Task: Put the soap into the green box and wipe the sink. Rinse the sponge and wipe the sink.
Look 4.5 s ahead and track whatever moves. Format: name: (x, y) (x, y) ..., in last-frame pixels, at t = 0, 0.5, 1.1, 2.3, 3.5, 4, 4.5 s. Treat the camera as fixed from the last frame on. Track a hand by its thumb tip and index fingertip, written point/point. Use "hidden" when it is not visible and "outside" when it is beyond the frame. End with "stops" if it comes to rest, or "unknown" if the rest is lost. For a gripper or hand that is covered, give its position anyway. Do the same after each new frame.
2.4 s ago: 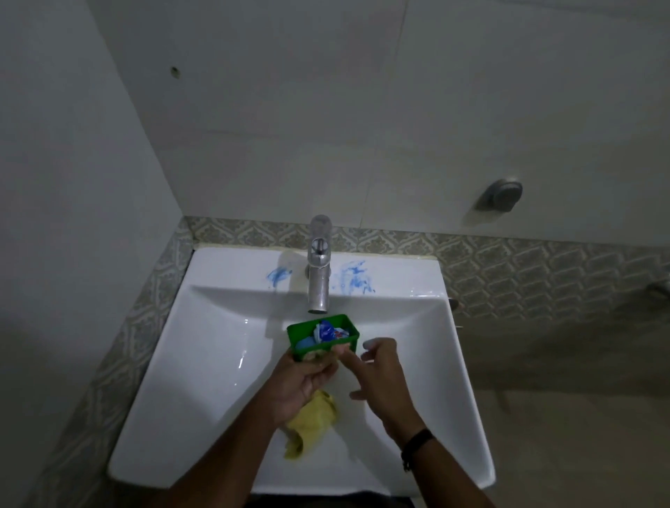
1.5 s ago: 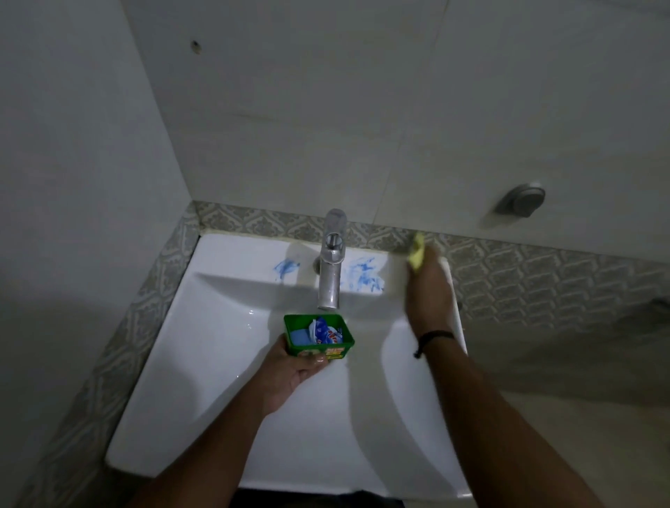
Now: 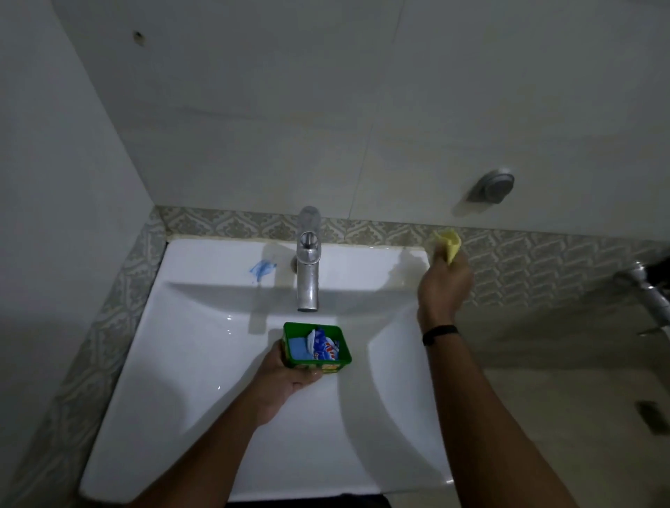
green box with blue soap: (317, 347) (312, 348) (321, 358) (356, 335) (370, 257) stops
yellow sponge cloth: (449, 246) (346, 275) (344, 270) (422, 300) (334, 343) (250, 246) (192, 261)
left hand: (320, 379)/(312, 344) (316, 381)/(307, 343) (320, 395)/(318, 348) (352, 373)/(354, 327) (341, 325)/(323, 321) (271, 248)/(228, 217) (211, 259)/(198, 260)
right hand: (442, 247)/(431, 250) (348, 295)/(324, 266) (352, 289)/(327, 258) (429, 291)/(419, 283) (368, 300)/(319, 326) (302, 222)/(322, 192) (297, 241)/(302, 208)

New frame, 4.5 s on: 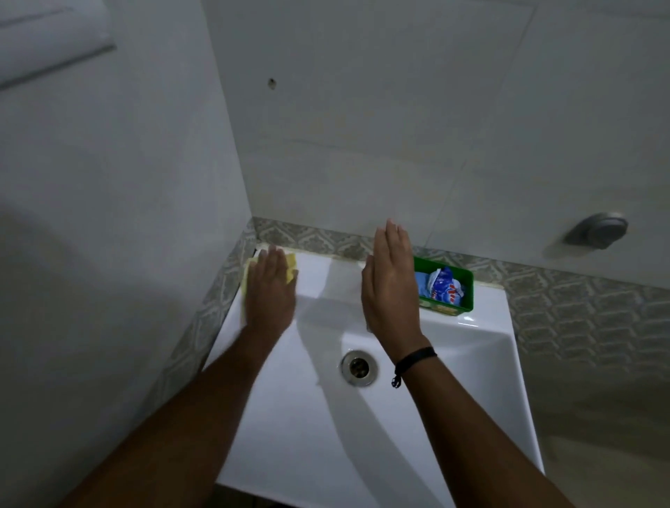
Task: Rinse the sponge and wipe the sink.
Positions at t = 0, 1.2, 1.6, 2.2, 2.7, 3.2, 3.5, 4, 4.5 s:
yellow sponge cloth: (274, 268) (324, 312) (325, 329) (327, 353) (389, 391) (283, 254) (342, 294) (384, 367) (369, 347)
left hand: (290, 269)/(278, 268) (320, 308)/(321, 307) unknown

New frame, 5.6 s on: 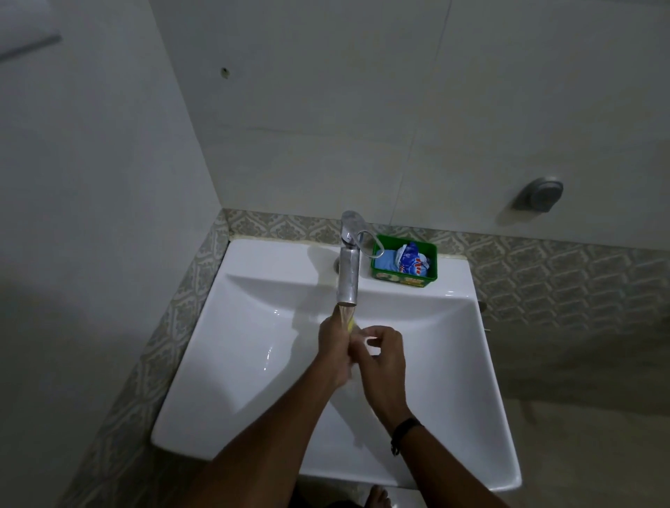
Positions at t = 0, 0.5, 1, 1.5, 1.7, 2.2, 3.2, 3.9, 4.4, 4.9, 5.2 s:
yellow sponge cloth: (350, 325) (340, 341) (349, 349) (353, 344) (340, 328) (341, 326) (344, 324) (357, 333) (366, 339) hidden hidden
left hand: (350, 316)/(353, 326) (349, 319)/(360, 323) (349, 322)/(376, 345) (368, 327)/(367, 329) (369, 330)/(357, 336) (355, 304)/(358, 328) (323, 290)/(354, 311) (339, 307)/(366, 328) (392, 335)/(387, 334) (402, 320)/(406, 346) (369, 321)/(378, 343)
right hand: (354, 337)/(364, 335) (343, 343)/(339, 311) (343, 343)/(351, 346) (339, 351)/(364, 339) (341, 357)/(331, 333) (359, 317)/(326, 330) (336, 314)/(322, 330) (340, 311)/(326, 325) (403, 327)/(367, 329) (398, 328)/(357, 333) (376, 327)/(341, 334)

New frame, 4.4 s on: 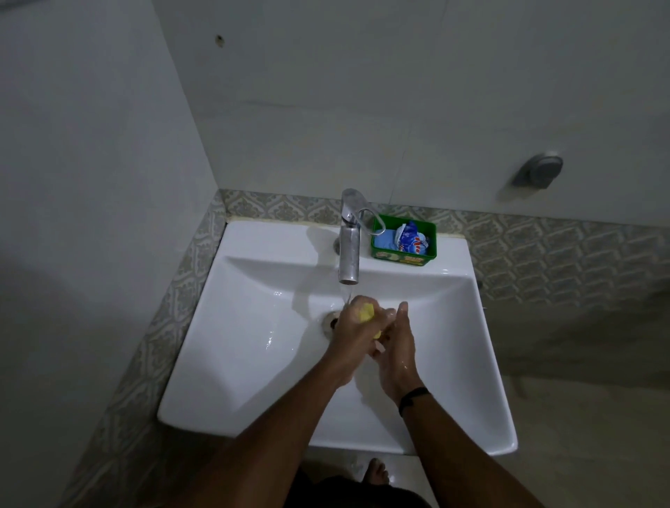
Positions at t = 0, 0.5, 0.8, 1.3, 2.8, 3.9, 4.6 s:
yellow sponge cloth: (367, 316) hidden hidden hidden (345, 320) (338, 333) (305, 290)
left hand: (393, 312)/(388, 311) (403, 296)/(407, 322) (370, 298)/(379, 320) (353, 282)/(363, 300) (339, 214)/(342, 224) (335, 325)/(333, 326) (306, 285)/(301, 277)
right hand: (403, 304)/(367, 307) (399, 306)/(358, 311) (377, 304)/(342, 313) (361, 285)/(333, 291) (339, 299)/(336, 305) (346, 318)/(336, 310) (386, 255)/(386, 246)

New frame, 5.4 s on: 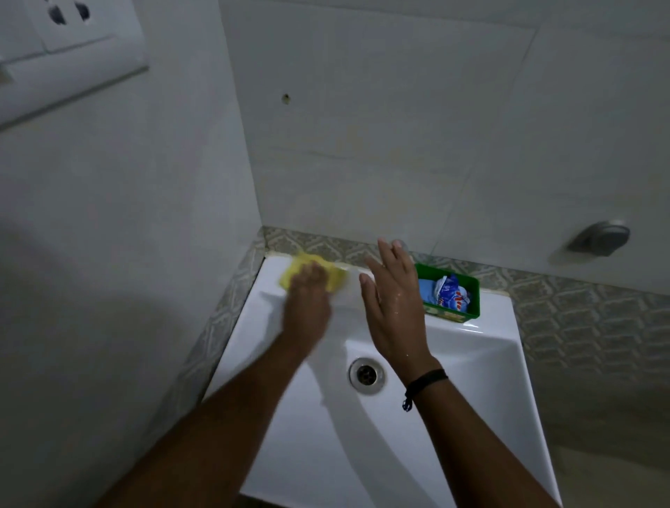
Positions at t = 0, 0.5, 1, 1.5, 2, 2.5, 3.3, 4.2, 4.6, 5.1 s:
green box with blue soap: (446, 293) (446, 293) (446, 293) (446, 293) (458, 319) (377, 370) (377, 389) (402, 388) (409, 392) (462, 350)
yellow sponge cloth: (312, 273) (279, 271) (417, 335) (544, 313) (493, 306) (439, 313) (469, 281) (500, 300) (429, 298) (517, 306)
left hand: (315, 291)/(321, 278) (279, 291)/(281, 278) (418, 343)/(426, 341) (457, 334)/(413, 278) (469, 353)/(436, 298) (381, 407)/(366, 343) (374, 422)/(366, 363) (399, 421)/(388, 362) (407, 424)/(396, 366) (463, 388)/(439, 327)
right hand: (367, 274)/(365, 259) (378, 281)/(368, 261) (419, 351)/(435, 323) (541, 320)/(554, 312) (503, 341)/(499, 315) (444, 331)/(433, 312) (475, 279)/(469, 273) (513, 322)/(497, 301) (439, 324)/(412, 303) (507, 335)/(488, 302)

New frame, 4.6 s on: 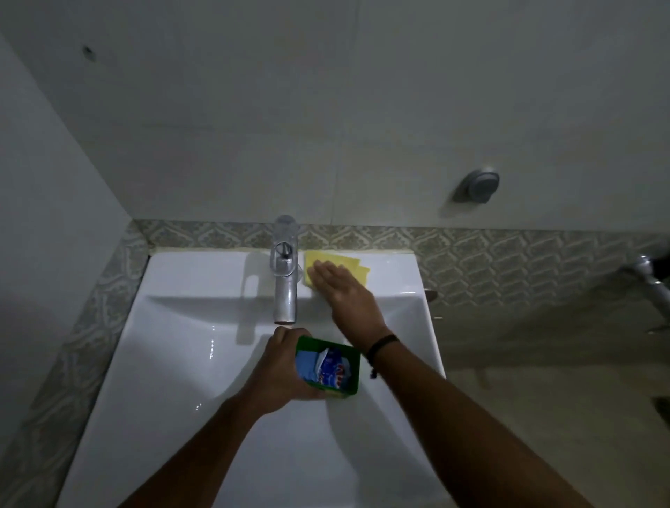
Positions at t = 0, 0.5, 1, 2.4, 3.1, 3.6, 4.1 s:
green box with blue soap: (327, 367) (366, 316) (370, 266) (364, 260) (361, 261) stops
yellow sponge cloth: (335, 269) (418, 262) (455, 299) (211, 293) (201, 274) (194, 266) (184, 265)
left hand: (328, 397)/(314, 343) (372, 352)/(344, 297) (379, 292)/(341, 241) (195, 282)/(200, 278) (175, 273)/(169, 266) (220, 276)/(198, 264) (206, 282)/(178, 265)
right hand: (345, 294)/(320, 277) (411, 291)/(392, 262) (472, 297)/(462, 280) (371, 283)/(392, 266) (362, 281)/(385, 269) (263, 241)/(291, 214) (274, 247)/(278, 229)

